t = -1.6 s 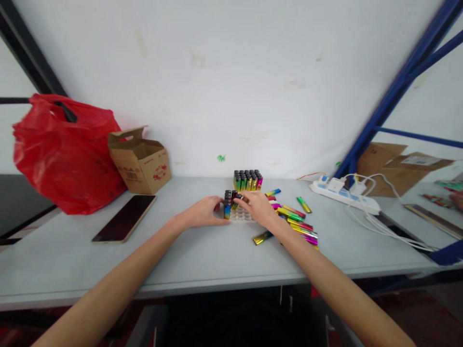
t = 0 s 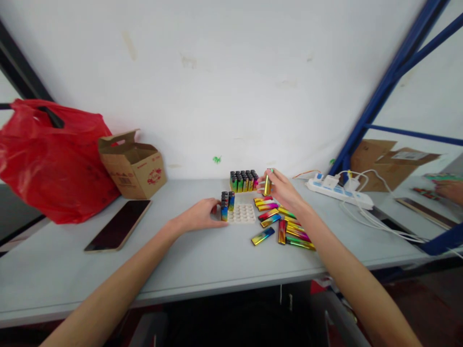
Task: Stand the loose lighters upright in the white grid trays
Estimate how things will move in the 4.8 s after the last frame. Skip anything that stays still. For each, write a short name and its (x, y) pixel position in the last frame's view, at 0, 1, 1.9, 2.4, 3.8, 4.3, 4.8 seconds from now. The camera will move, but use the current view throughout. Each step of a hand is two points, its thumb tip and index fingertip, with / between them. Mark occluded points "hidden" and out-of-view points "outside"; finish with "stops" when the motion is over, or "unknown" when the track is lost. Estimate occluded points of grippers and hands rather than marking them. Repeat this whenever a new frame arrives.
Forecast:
green and gold lighter: (268, 185) (246, 203) (232, 204) stops
red and gold lighter: hidden hidden hidden hidden (244, 196) (244, 198) (239, 206)
right hand: (266, 172)/(265, 178) (241, 193)/(245, 202) (251, 188)/(253, 198) (297, 204)/(297, 208) (236, 188)/(238, 192) (237, 194)/(245, 204) (233, 200)/(241, 209)

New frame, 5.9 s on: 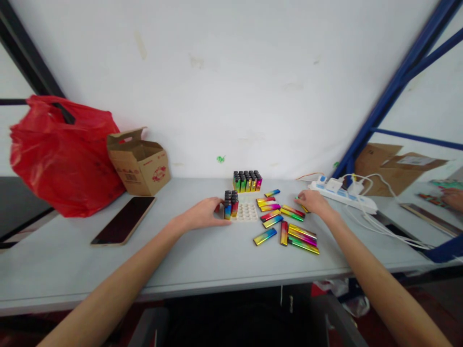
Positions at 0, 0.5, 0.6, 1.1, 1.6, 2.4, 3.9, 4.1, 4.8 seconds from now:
green and gold lighter: (302, 204) (261, 184) (256, 182) (257, 193) (248, 204) (238, 209) (233, 211) stops
pink and gold lighter: (271, 207) (271, 207) (271, 207) hidden hidden hidden (274, 183) (266, 181) (259, 197)
right hand: (297, 198)/(299, 198) (255, 177)/(254, 178) (250, 175)/(249, 181) (253, 182)/(259, 197) (242, 196)/(247, 200) (235, 211)/(237, 211) (276, 173)/(274, 177) (268, 169)/(264, 176) (249, 191)/(256, 205)

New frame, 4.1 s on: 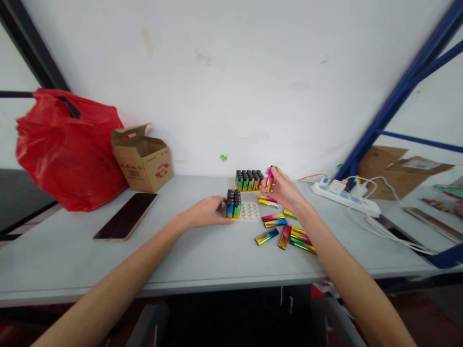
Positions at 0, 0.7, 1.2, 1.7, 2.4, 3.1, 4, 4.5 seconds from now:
pink and gold lighter: (270, 180) (262, 196) (250, 201) (245, 199) stops
blue and gold lighter: (266, 236) (266, 236) (266, 236) (266, 236) (266, 236) (266, 236) (279, 206) (259, 186)
right hand: (271, 168)/(267, 175) (252, 191)/(258, 204) (246, 194)/(253, 204) (243, 202)/(245, 204) (274, 195)/(270, 196) (307, 243)/(301, 236) (273, 206)/(267, 205) (254, 178)/(254, 185)

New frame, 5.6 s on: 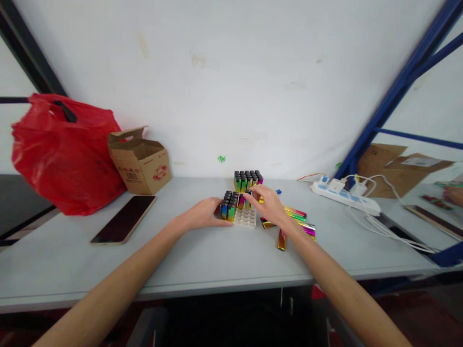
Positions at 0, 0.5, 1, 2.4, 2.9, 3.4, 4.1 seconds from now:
green and gold lighter: (295, 216) (295, 216) hidden (281, 179) (262, 196) (254, 200) (242, 204)
right hand: (245, 194)/(247, 195) (238, 204)/(244, 206) (265, 187)/(266, 193) (278, 169)/(278, 174) (253, 193)/(260, 203) (248, 194)/(255, 203) (242, 210)/(247, 214)

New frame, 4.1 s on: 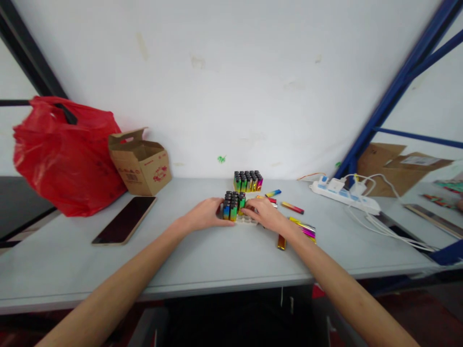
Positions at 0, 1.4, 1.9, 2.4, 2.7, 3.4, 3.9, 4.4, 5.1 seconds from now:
blue and gold lighter: (273, 194) (274, 192) (267, 186) (262, 191) (262, 196) (245, 206) (241, 206) stops
silver and gold lighter: (266, 199) (266, 199) (266, 199) (266, 199) (266, 199) (266, 199) (266, 199) (266, 199) (272, 189)
right hand: (242, 210)/(247, 214) (277, 194)/(274, 192) (269, 180)/(267, 179) (254, 187)/(260, 199) (255, 192)/(261, 203) (242, 206)/(252, 213) (239, 210)/(247, 209) (273, 198)/(273, 200) (278, 179)/(276, 180)

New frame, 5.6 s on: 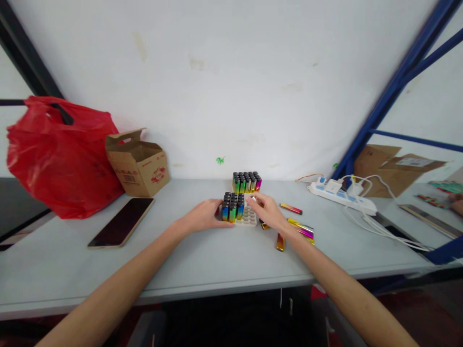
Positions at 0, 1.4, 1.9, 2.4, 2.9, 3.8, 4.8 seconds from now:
silver and gold lighter: (255, 200) (255, 202) (244, 215) (241, 214) stops
red and gold lighter: (265, 202) (265, 202) (265, 202) (265, 202) (265, 197) (264, 192) (266, 197)
right hand: (246, 198)/(250, 207) (248, 200)/(259, 210) (242, 207)/(254, 218) (240, 212)/(249, 217) (247, 206)/(253, 212) (264, 195)/(261, 192) (258, 193)/(265, 205)

